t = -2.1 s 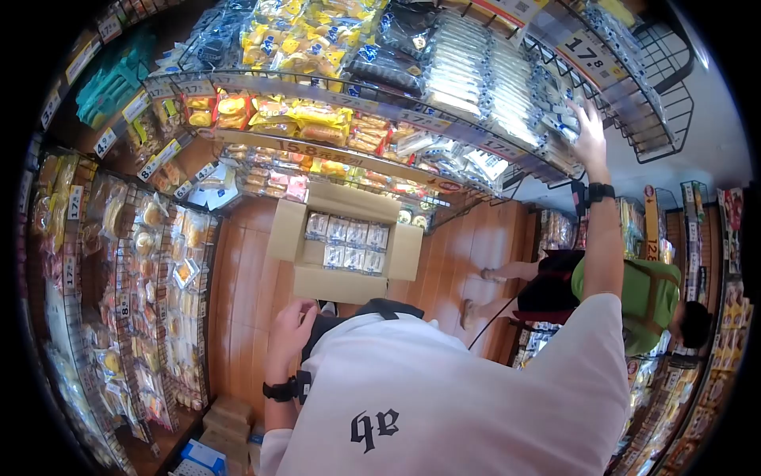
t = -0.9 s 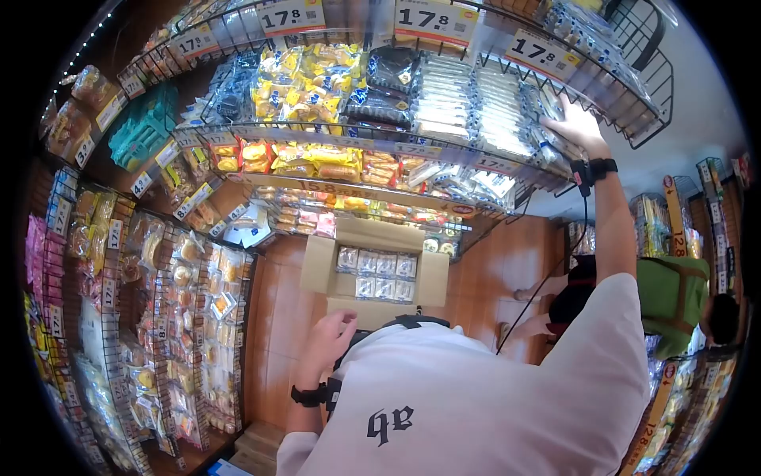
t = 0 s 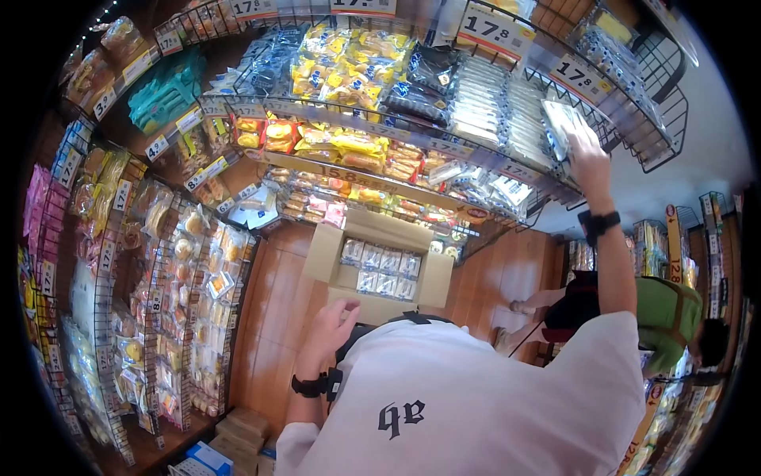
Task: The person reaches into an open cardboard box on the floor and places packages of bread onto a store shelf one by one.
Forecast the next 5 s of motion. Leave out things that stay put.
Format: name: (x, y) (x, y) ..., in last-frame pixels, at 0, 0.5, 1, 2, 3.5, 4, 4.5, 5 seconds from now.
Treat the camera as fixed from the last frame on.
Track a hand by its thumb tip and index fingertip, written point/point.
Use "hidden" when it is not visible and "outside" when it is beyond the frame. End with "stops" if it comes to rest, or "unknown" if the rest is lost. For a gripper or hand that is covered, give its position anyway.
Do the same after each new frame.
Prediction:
bunch of white bread packets: (566, 129) (395, 226) (441, 251) (435, 243) (375, 258) (377, 240) (387, 209) (397, 216)
left hand: (357, 311)/(356, 304) (413, 255)/(416, 228) (407, 282)/(407, 253) (405, 247)/(399, 229) (374, 289)/(355, 270) (386, 263)/(359, 249) (394, 228)/(368, 212) (403, 240)/(377, 206)
right hand: (575, 150)/(567, 125) (426, 299)/(414, 261) (482, 226)/(488, 213) (458, 238)/(448, 242) (387, 256)/(380, 235) (387, 264)/(372, 218) (383, 236)/(396, 169) (416, 218)/(402, 179)

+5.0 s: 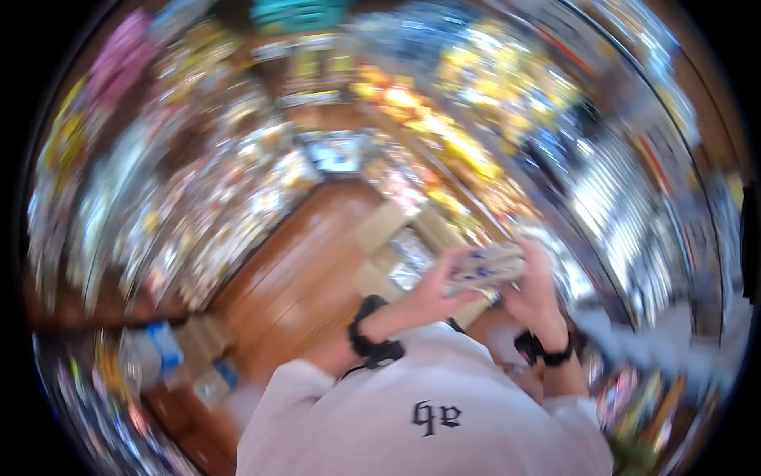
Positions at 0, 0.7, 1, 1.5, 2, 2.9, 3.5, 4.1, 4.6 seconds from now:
bunch of white bread packets: (486, 268) (644, 174) (640, 145) (635, 145) hidden hidden hidden hidden hidden
bunch of white bread packets: hidden hidden hidden hidden hidden (649, 283) (658, 262) (658, 260) (635, 186)
left hand: (479, 294)/(474, 248) (352, 278)/(359, 273) (314, 308)/(321, 304) (311, 304)/(318, 303) (315, 290)/(322, 288) (345, 281)/(350, 282) (365, 284)/(370, 286) stops
right hand: (501, 280)/(514, 239) (640, 186)/(653, 178) (638, 157)/(649, 138) (629, 138)/(653, 136) (618, 175)/(628, 171) (647, 311)/(662, 295) (659, 287)/(681, 261) (656, 287)/(674, 258) (637, 205)/(652, 181)

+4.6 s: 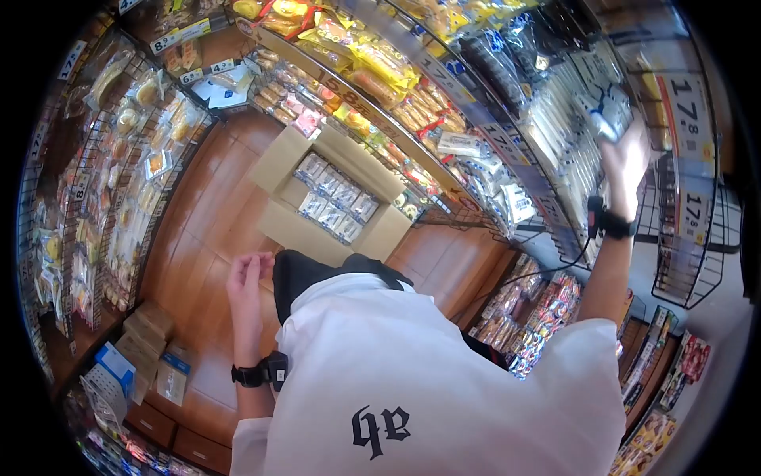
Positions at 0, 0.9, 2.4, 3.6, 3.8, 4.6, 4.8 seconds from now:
bunch of white bread packets: (604, 115) (593, 76) hidden hidden hidden hidden hidden
bunch of white bread packets: hidden hidden (632, 156) (608, 147) (584, 91) stops
left hand: (253, 257)/(261, 256) (243, 242)/(251, 240) (262, 263)/(268, 262) (267, 269)/(272, 268) (264, 267)/(268, 266) (258, 257)/(263, 257) (261, 265)/(266, 265)
right hand: (607, 138)/(628, 117) (579, 90)/(612, 93) (633, 172)/(638, 175) (619, 165)/(628, 144) (596, 107)/(605, 95) (591, 126)/(621, 111) (615, 171)/(642, 158)

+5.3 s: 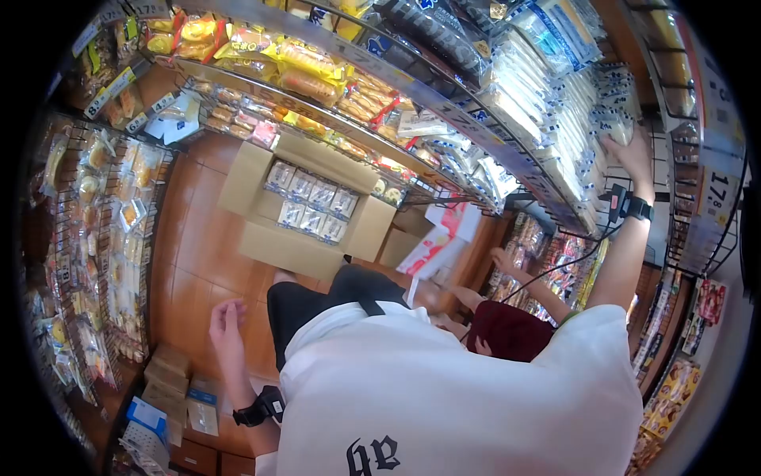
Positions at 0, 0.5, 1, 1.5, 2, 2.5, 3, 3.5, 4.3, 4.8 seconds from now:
bunch of white bread packets: (614, 112) (600, 119) (554, 52) (553, 58) (553, 58) (553, 58) (553, 58) (553, 58) hidden hidden
bunch of white bread packets: hidden hidden hidden hidden (616, 96) (622, 112) (610, 121) (609, 146) (543, 78) (540, 85)
left hand: (230, 304)/(237, 302) (234, 303)/(241, 299) (233, 311)/(237, 307) (237, 310)/(242, 306) (248, 316)/(253, 312) (249, 305)/(252, 300) (262, 312)/(264, 306) (259, 315)/(260, 308) (273, 299)/(272, 293) (272, 293)/(272, 287)
right hand: (610, 140)/(627, 115) (600, 145)/(636, 128) (545, 78)/(594, 28) (601, 108)/(627, 96) (612, 124)/(630, 99) (622, 139)/(631, 128) (605, 141)/(624, 121) (609, 179)/(628, 144) (530, 107)/(587, 50) (560, 117)/(607, 49)

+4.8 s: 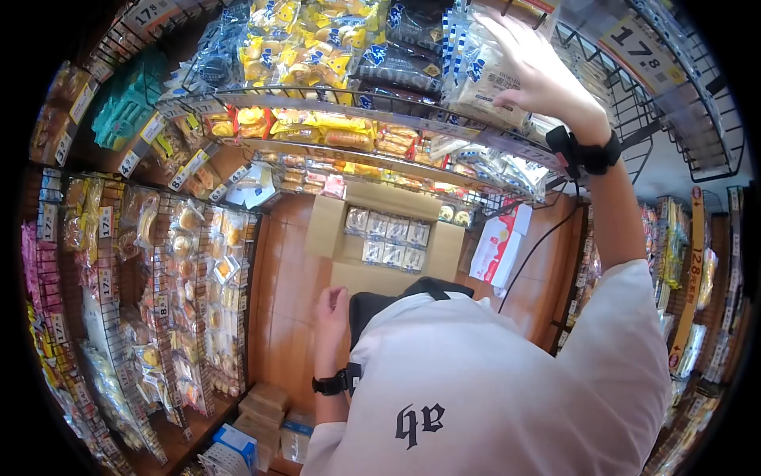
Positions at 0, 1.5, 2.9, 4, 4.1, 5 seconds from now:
bunch of white bread packets: (490, 74) (494, 51) stops
bunch of white bread packets: hidden (584, 86) (564, 14) (566, 16) hidden hidden
left hand: (343, 293)/(344, 290) (352, 299)/(352, 299) (351, 313)/(348, 312) (358, 295)/(351, 294) (357, 295)/(351, 294) (358, 302)/(352, 301)
right hand: (497, 90)/(479, 21) (579, 103)/(585, 88) (560, 29)/(561, 7) (557, 22)/(575, 14) (553, 23)/outside (553, 54)/(561, 54)

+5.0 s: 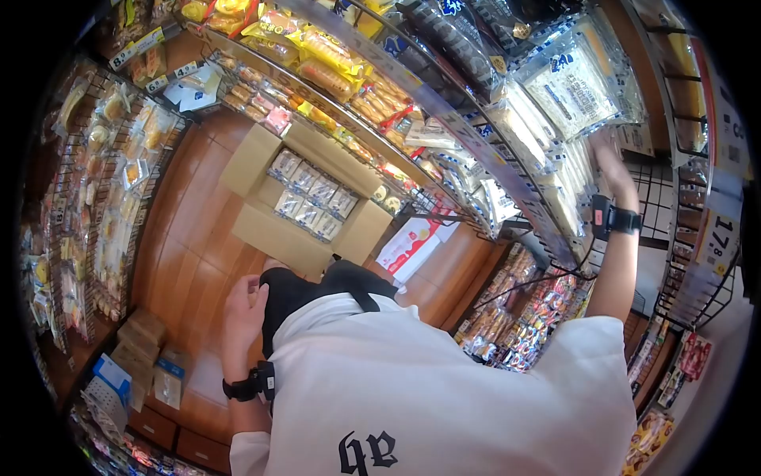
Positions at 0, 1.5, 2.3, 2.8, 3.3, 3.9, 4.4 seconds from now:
left hand: (264, 287)/(257, 281) (261, 296)/(255, 289) (271, 300)/(264, 292) (265, 288)/(257, 280) (259, 280)/(253, 265) (272, 290)/(263, 276) (273, 288)/(265, 276)
right hand: (603, 126)/(603, 127) (623, 122)/(655, 132) (618, 94)/(612, 94) (615, 232)/(620, 222) (589, 267)/(602, 238) (581, 258)/(593, 226) (577, 256)/(588, 224)

